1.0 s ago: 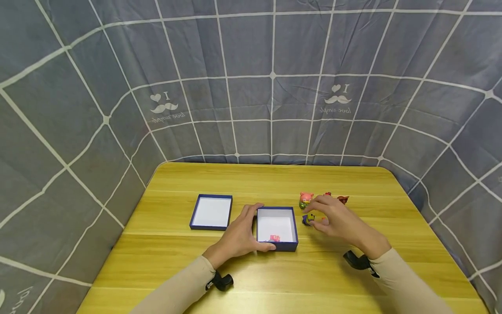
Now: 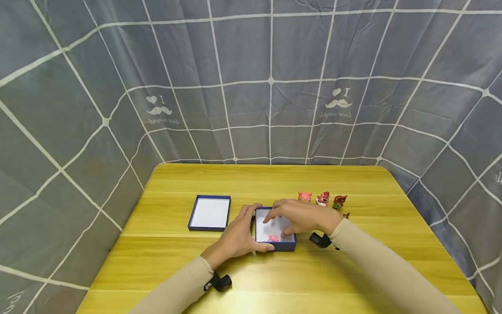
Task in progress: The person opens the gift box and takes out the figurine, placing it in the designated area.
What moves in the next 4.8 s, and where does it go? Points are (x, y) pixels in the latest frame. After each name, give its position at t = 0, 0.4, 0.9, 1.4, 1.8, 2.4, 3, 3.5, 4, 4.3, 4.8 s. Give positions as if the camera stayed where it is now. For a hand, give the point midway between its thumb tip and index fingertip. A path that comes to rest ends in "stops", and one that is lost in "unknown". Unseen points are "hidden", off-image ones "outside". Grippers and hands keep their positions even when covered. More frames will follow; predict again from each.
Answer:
small pink figurine: (273, 238) (273, 238) (273, 238) (273, 235) (272, 233) (273, 229) (276, 225) (276, 223) (279, 223) (282, 223) (288, 221)
right hand: (271, 231) (268, 237) (270, 241) (270, 239) (269, 236) (270, 233) (271, 228) (272, 228) (275, 227) (278, 227) (284, 225)

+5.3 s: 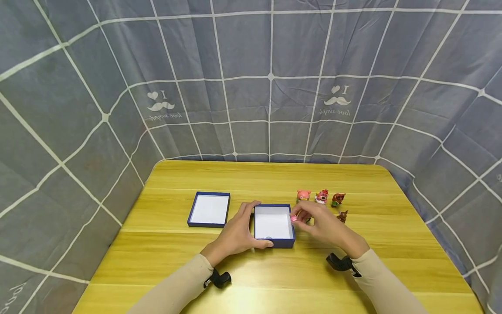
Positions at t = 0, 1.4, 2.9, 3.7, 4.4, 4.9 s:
small pink figurine: (294, 219) (309, 225) (310, 236) stops
right hand: (290, 222) (305, 227) (305, 239) (306, 240) (309, 240) (310, 239)

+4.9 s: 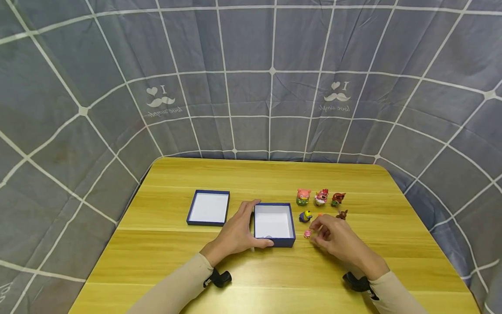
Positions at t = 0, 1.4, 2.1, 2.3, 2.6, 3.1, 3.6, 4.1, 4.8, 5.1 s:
light blue figurine: hidden hidden hidden hidden (263, 234) (264, 228) (264, 223) (265, 221) (269, 219) (273, 219)
right hand: (310, 236) (274, 231) (268, 237) (268, 238) (267, 236) (268, 232) (267, 228) (263, 219) (266, 219) (270, 220)

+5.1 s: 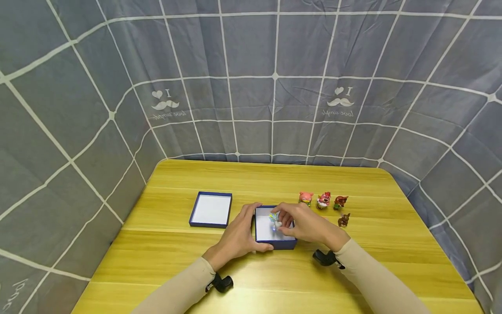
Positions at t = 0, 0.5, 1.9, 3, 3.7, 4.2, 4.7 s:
light blue figurine: (275, 222) (275, 220) (297, 222) (319, 233) (326, 233) stops
right hand: (272, 222) (273, 222) (294, 223) (317, 232) (324, 233) (326, 236) (326, 237)

